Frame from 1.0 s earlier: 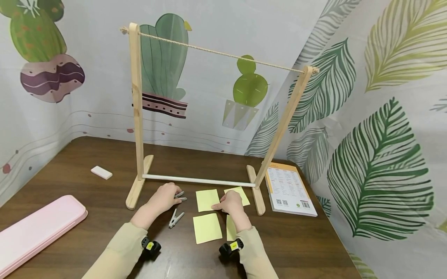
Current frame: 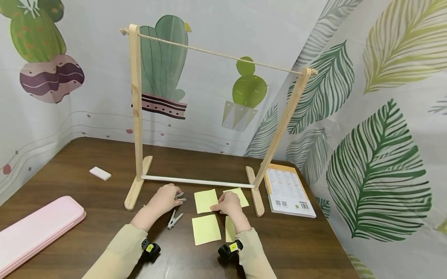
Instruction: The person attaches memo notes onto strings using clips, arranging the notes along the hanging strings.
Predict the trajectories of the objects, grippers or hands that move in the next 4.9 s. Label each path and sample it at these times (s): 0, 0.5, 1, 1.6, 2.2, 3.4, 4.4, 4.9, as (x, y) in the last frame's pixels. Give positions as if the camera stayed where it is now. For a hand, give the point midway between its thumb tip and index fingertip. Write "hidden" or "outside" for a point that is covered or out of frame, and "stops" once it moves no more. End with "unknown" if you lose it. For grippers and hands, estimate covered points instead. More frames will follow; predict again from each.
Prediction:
yellow memo note: (206, 201) (204, 199) (206, 192) (201, 177) (190, 153) (168, 85) (163, 64) (162, 64)
gray plastic clip: (180, 198) (180, 197) (180, 190) (177, 177) (171, 162) (166, 49) (161, 18) (161, 20)
left hand: (182, 200) (182, 199) (183, 193) (182, 179) (175, 164) (168, 51) (165, 8) (164, 9)
right hand: (215, 208) (214, 205) (215, 199) (209, 185) (198, 160) (177, 95) (171, 77) (171, 77)

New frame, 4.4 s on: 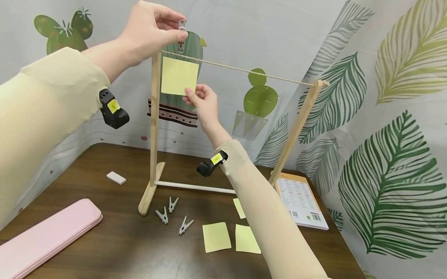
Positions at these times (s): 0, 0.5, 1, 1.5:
gray plastic clip: (182, 36) (181, 38) (181, 44) (182, 50)
left hand: (185, 27) (185, 28) (185, 33) (186, 37)

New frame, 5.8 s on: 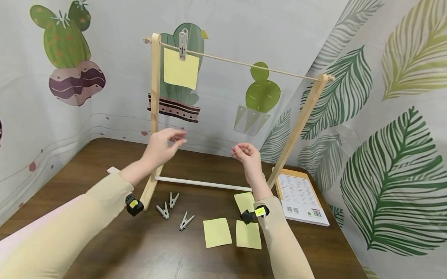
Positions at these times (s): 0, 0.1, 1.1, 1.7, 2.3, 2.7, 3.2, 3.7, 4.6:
left hand: (186, 137) (187, 142) (178, 169) (181, 182) (174, 190) (173, 195) (173, 199) (175, 198) (177, 198)
right hand: (236, 147) (237, 149) (245, 181) (243, 186) (248, 194) (249, 197) (245, 202) (244, 202) (248, 202)

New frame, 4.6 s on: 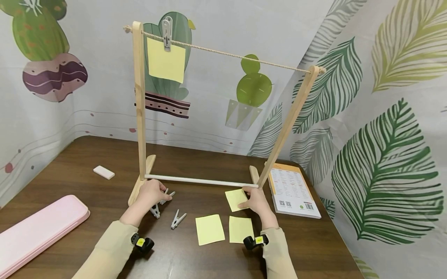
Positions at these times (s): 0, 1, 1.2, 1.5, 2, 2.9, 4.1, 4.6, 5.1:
yellow memo note: (237, 200) (236, 200) (236, 200) (236, 199) (236, 199) (234, 194) (228, 191) (228, 188) (225, 182)
gray plastic clip: (168, 195) (169, 194) (170, 194) (170, 193) (170, 193) (169, 188) (175, 183) (177, 182) (180, 179)
left hand: (168, 196) (170, 196) (170, 196) (170, 195) (170, 196) (170, 191) (177, 183) (181, 180) (185, 176)
right hand: (241, 197) (241, 199) (241, 197) (241, 198) (241, 204) (238, 198) (233, 195) (234, 192) (232, 189)

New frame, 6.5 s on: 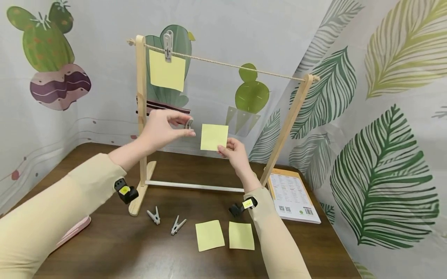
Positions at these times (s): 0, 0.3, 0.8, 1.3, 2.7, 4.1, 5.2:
yellow memo note: (214, 137) (211, 121) (210, 99) (207, 86) (204, 81) stops
gray plastic clip: (189, 126) (192, 106) (199, 76) (202, 51) (205, 52) (203, 56) (204, 56)
left hand: (193, 126) (195, 103) (203, 71) (208, 41) (211, 40) (207, 45) (198, 44)
right hand: (219, 145) (216, 129) (215, 107) (213, 95) (209, 90) (211, 91) (214, 103)

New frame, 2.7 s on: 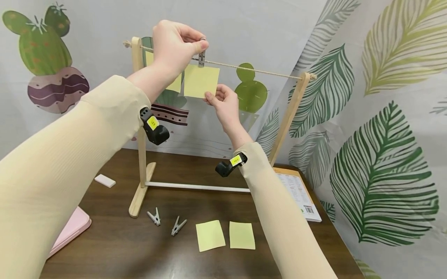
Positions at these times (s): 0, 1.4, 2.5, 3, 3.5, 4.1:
left hand: (208, 40) (203, 45) (195, 44) (191, 72) (180, 119) (170, 164)
right hand: (207, 91) (208, 91) (212, 103) (212, 122) (215, 147) (216, 174)

